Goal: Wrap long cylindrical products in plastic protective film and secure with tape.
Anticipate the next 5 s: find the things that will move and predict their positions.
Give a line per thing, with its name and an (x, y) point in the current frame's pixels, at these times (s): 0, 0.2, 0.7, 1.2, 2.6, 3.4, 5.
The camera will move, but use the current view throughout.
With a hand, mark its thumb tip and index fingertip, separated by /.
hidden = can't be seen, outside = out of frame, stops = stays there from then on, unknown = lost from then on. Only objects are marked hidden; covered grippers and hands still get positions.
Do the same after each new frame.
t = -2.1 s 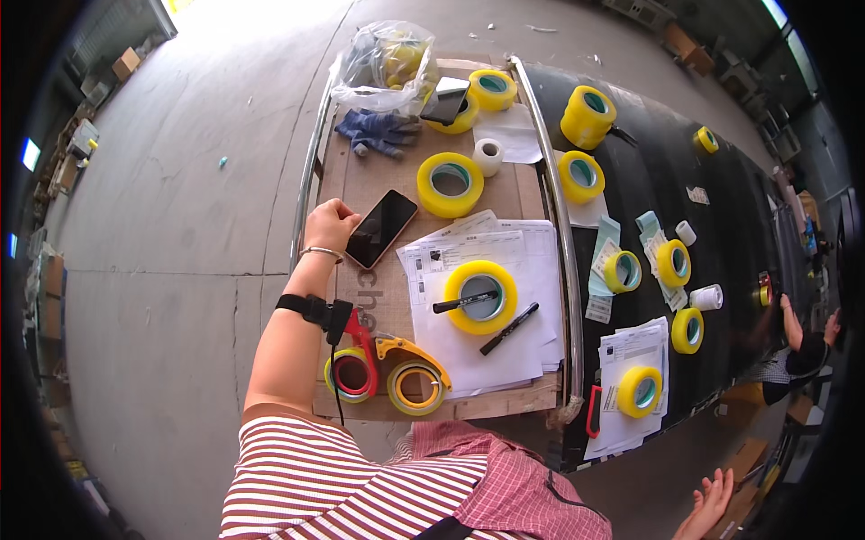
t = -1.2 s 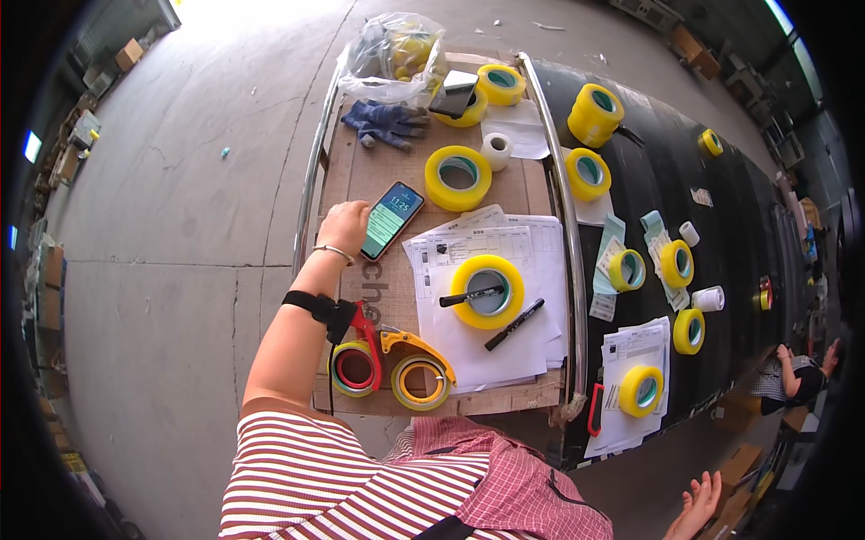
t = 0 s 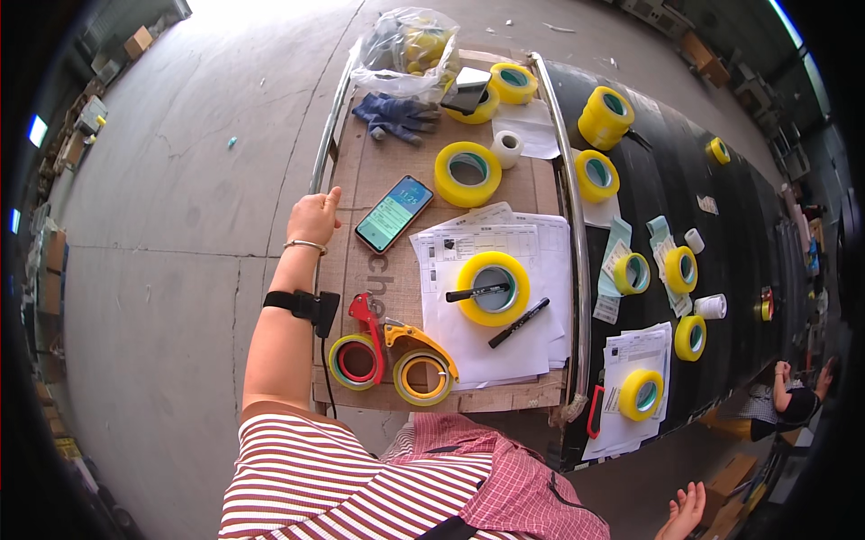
left hand: (337, 189)/(337, 210) (323, 187)/(327, 209) (317, 190)/(317, 205) (328, 200)/(333, 205) (391, 205)/(380, 180) (381, 206)/(371, 160) (669, 446)/(658, 444)

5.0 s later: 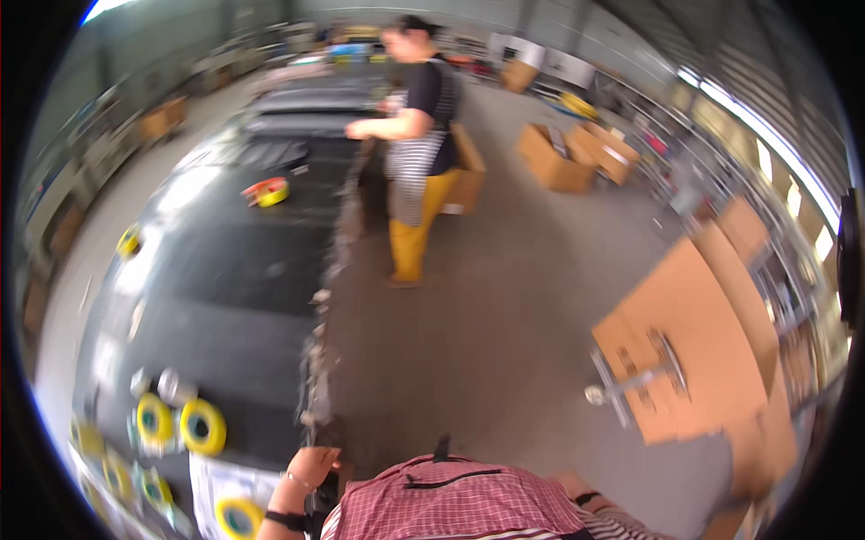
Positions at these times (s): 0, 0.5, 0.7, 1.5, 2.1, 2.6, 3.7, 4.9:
left hand: (341, 448)/(343, 455) (382, 384)/(378, 385) (389, 391)/(384, 392) (435, 261)/(434, 272) (455, 300)/(452, 305) (529, 191)/(526, 194) (498, 179)/(498, 183) (509, 164)/(512, 167)
right hand: (549, 485)/(550, 486) (544, 453)/(544, 456) (572, 412)/(574, 413) (554, 271)/(552, 271) (582, 247)/(583, 253) (573, 243)/(573, 246) (603, 178)/(603, 182) (466, 123)/(466, 126)

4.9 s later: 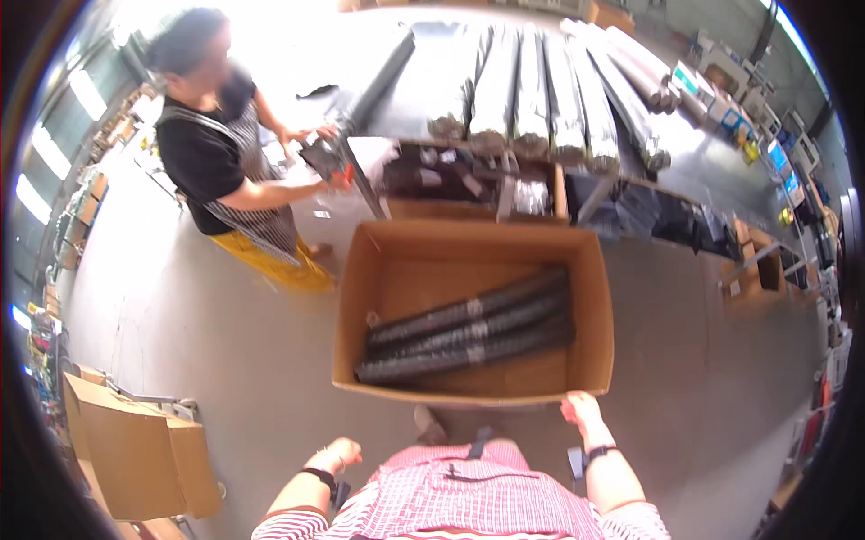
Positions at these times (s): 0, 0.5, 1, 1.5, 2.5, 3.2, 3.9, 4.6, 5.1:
dark plastic-wrapped mat roll: (473, 355) (470, 350) (449, 358) (469, 350) (403, 250) (162, 255) (134, 256) (173, 196) (210, 112)
left hand: (356, 446)/(359, 454) (354, 452)/(356, 459) (362, 397)/(362, 392) (312, 390)/(294, 377) (280, 387)/(295, 379) (224, 426)/(239, 405) (158, 410)/(171, 403) (134, 271)/(148, 269) (184, 159)/(199, 162)
right hand: (570, 396)/(568, 395) (484, 343)/(489, 356) (495, 338)/(495, 348) (503, 342)/(498, 339) (400, 240)/(415, 220) (122, 324)/(133, 255) (123, 262)/(131, 263) (185, 178)/(192, 184) (177, 232)/(190, 229)

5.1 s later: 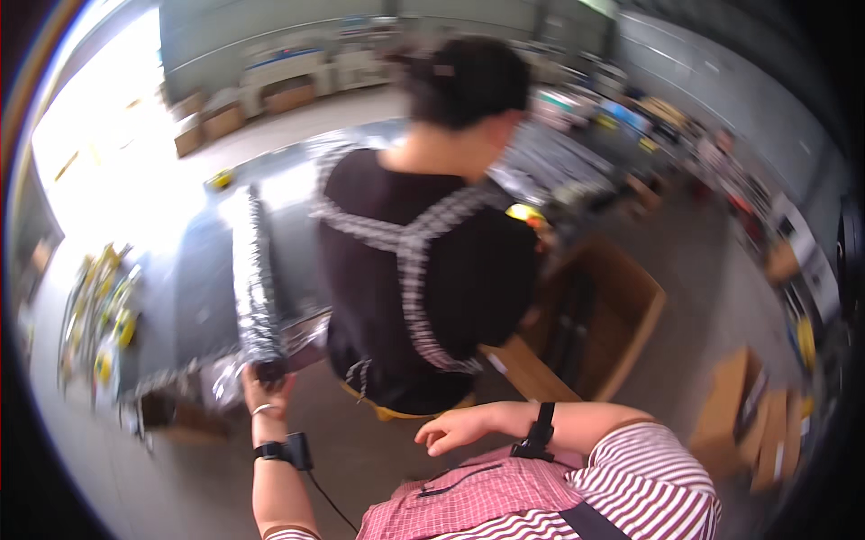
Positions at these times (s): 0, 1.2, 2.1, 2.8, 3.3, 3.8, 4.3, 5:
dark plastic-wrapped mat roll: (253, 274) hidden hidden hidden hidden hidden (252, 223) (252, 223)
dark plastic-wrapped mat roll: (564, 321) (564, 321) (538, 331) (575, 323) (573, 354) (641, 311) (625, 231) (106, 348)
dark plastic-wrapped mat roll: (581, 325) (581, 325) (553, 343) (600, 331) (602, 358) (675, 320) (697, 208) (159, 313)
left hand: (245, 366)/(265, 363) (550, 414)/(538, 425) (516, 391)/(495, 374) (570, 335)/(576, 348) (589, 365)/(569, 367) (672, 369)/(644, 340) (666, 504)/(633, 449) (188, 516)/(139, 464)
right hand: (433, 452)/(420, 440) (607, 405)/(603, 407) (530, 378)/(544, 383) (607, 329)/(598, 342) (617, 373)/(609, 380) (701, 367)/(693, 349) (716, 418)/(704, 345) (213, 464)/(199, 387)

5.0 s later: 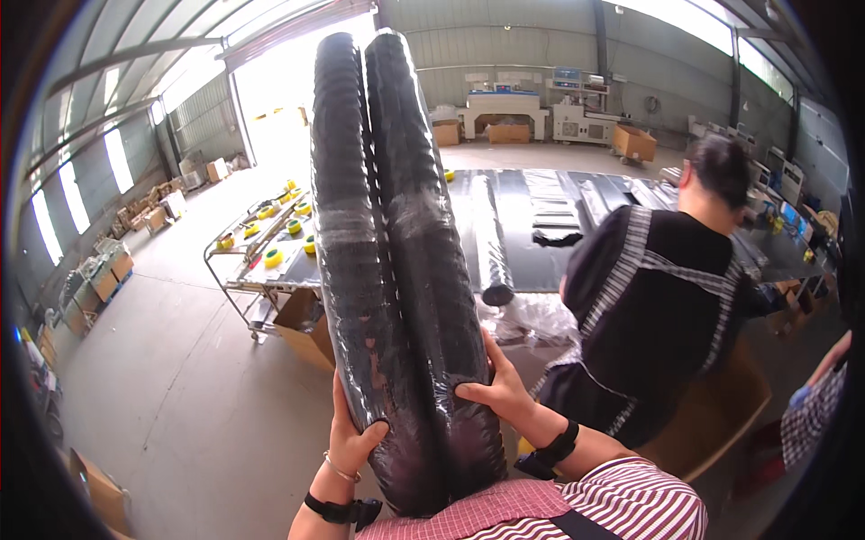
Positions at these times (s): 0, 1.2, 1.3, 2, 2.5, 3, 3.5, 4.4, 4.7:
dark plastic-wrapped mat roll: (488, 232) (493, 218) (499, 219) stops
dark plastic-wrapped mat roll: (351, 256) (437, 228) (442, 227) (446, 227) (446, 229) (439, 222) stops
dark plastic-wrapped mat roll: (427, 256) (482, 237) stops
long gray plastic sleeve: (550, 205) (550, 205) (550, 205) (551, 213) (530, 173) (457, 192) (442, 233) (393, 251) (399, 253)
left hand: (389, 426)/(343, 362) (437, 252)/(423, 243) (443, 256)/(428, 242) (451, 259)/(437, 241) (451, 258)/(436, 242) (471, 203)/(475, 226) (470, 208)/(473, 210) (386, 238)/(397, 224) (396, 242)/(397, 242)
right hand: (459, 388)/(476, 322) (491, 261)/(514, 241) (500, 268)/(526, 251) (553, 247)/(554, 245) (526, 168)/(526, 168) (419, 196)/(418, 201) (374, 208)/(375, 212) (392, 276)/(392, 282) (408, 268)/(413, 275)

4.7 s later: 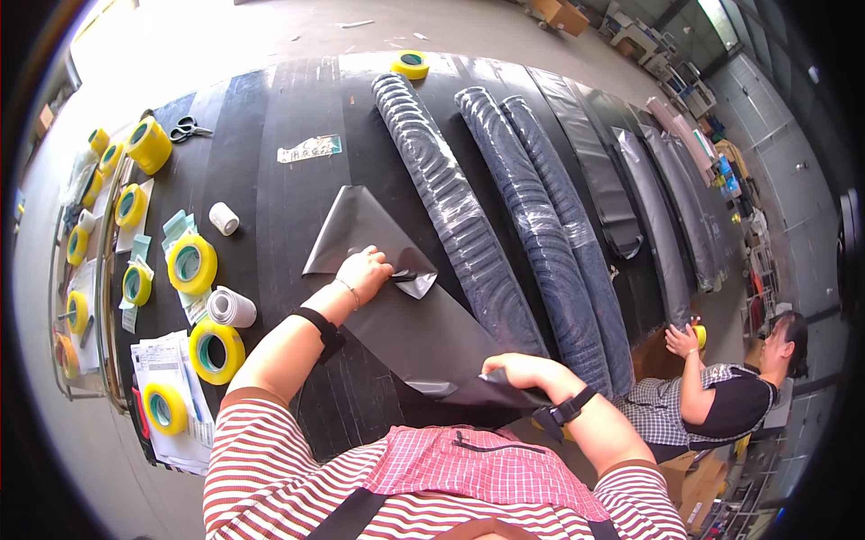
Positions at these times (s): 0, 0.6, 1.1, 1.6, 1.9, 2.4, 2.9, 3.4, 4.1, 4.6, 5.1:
dark plastic-wrapped mat roll: (457, 213) (457, 213) (457, 213) (480, 255) (486, 323) (503, 359) (503, 400) (480, 458) (501, 475) (504, 475) (506, 466)
long gray plastic sleeve: (406, 308) (393, 266) (391, 290) (396, 294) (399, 333) (416, 362) (396, 369) (392, 343) (413, 384) (397, 398) (398, 379)
left hand: (384, 278)/(384, 276) (373, 235)/(387, 216) (332, 206)/(322, 172) (384, 318)/(395, 275) (410, 408)/(418, 370) (424, 421)/(425, 393) (423, 407)/(419, 396) (415, 386)/(421, 372) (423, 402)/(422, 398) (426, 417)/(421, 408) (438, 395)/(449, 389)
right hand: (486, 384)/(483, 379) (452, 397)/(447, 391) (463, 400)/(449, 389) (498, 344)/(534, 294) (506, 425)/(541, 373) (514, 427)/(539, 373) (531, 482)/(538, 435) (542, 526)/(552, 486) (559, 538)/(568, 498) outside/(553, 502) (553, 538)/(561, 494)

